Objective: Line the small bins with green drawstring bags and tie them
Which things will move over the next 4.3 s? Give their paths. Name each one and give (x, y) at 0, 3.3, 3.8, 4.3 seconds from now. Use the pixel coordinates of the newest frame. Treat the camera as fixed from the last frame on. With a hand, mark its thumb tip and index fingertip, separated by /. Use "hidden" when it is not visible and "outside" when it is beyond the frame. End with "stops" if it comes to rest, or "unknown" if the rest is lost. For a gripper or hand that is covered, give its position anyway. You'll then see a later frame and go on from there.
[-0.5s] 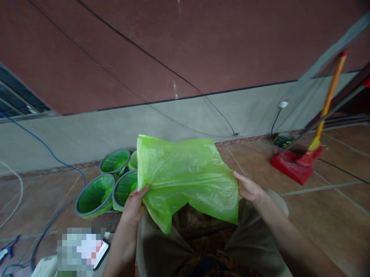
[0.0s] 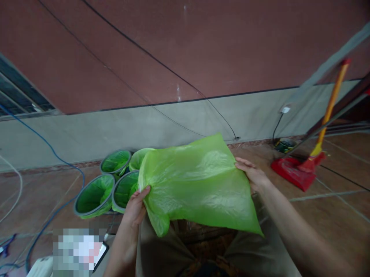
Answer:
left hand: (152, 188)/(151, 184) (195, 175)/(196, 177) (186, 183)/(188, 179) (177, 183)/(178, 184)
right hand: (235, 164)/(234, 159) (193, 175)/(192, 179) (205, 178)/(204, 181) unknown

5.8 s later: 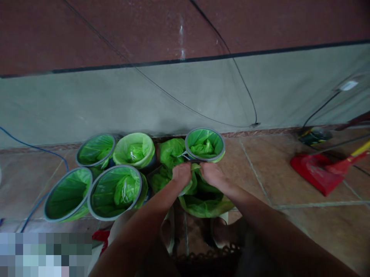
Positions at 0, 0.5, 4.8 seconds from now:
green drawstring bag: (204, 195) (206, 188) (202, 192)
left hand: (189, 170)/(189, 169) (176, 172)/(177, 170) (182, 164)/(182, 167)
right hand: (201, 168)/(201, 170) (218, 168)/(221, 169) (215, 170)/(215, 163)

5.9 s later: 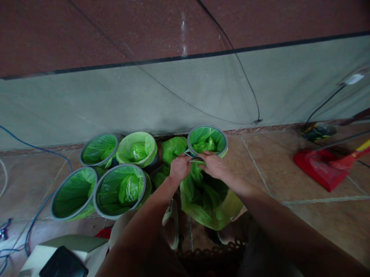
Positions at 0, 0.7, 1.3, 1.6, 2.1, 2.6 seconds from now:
green drawstring bag: (208, 194) (207, 193) (206, 189) (206, 190) (203, 189) (204, 192)
left hand: (189, 162)/(190, 163) (194, 164)/(191, 161) (184, 161)/(183, 163) (186, 161)/(186, 163) (185, 166)/(182, 158) (184, 166)/(183, 171)
right hand: (200, 166)/(197, 158) (204, 156)/(200, 155) (209, 164)/(207, 151) (209, 157)/(209, 159) (213, 163)/(213, 165) (214, 164)/(214, 168)

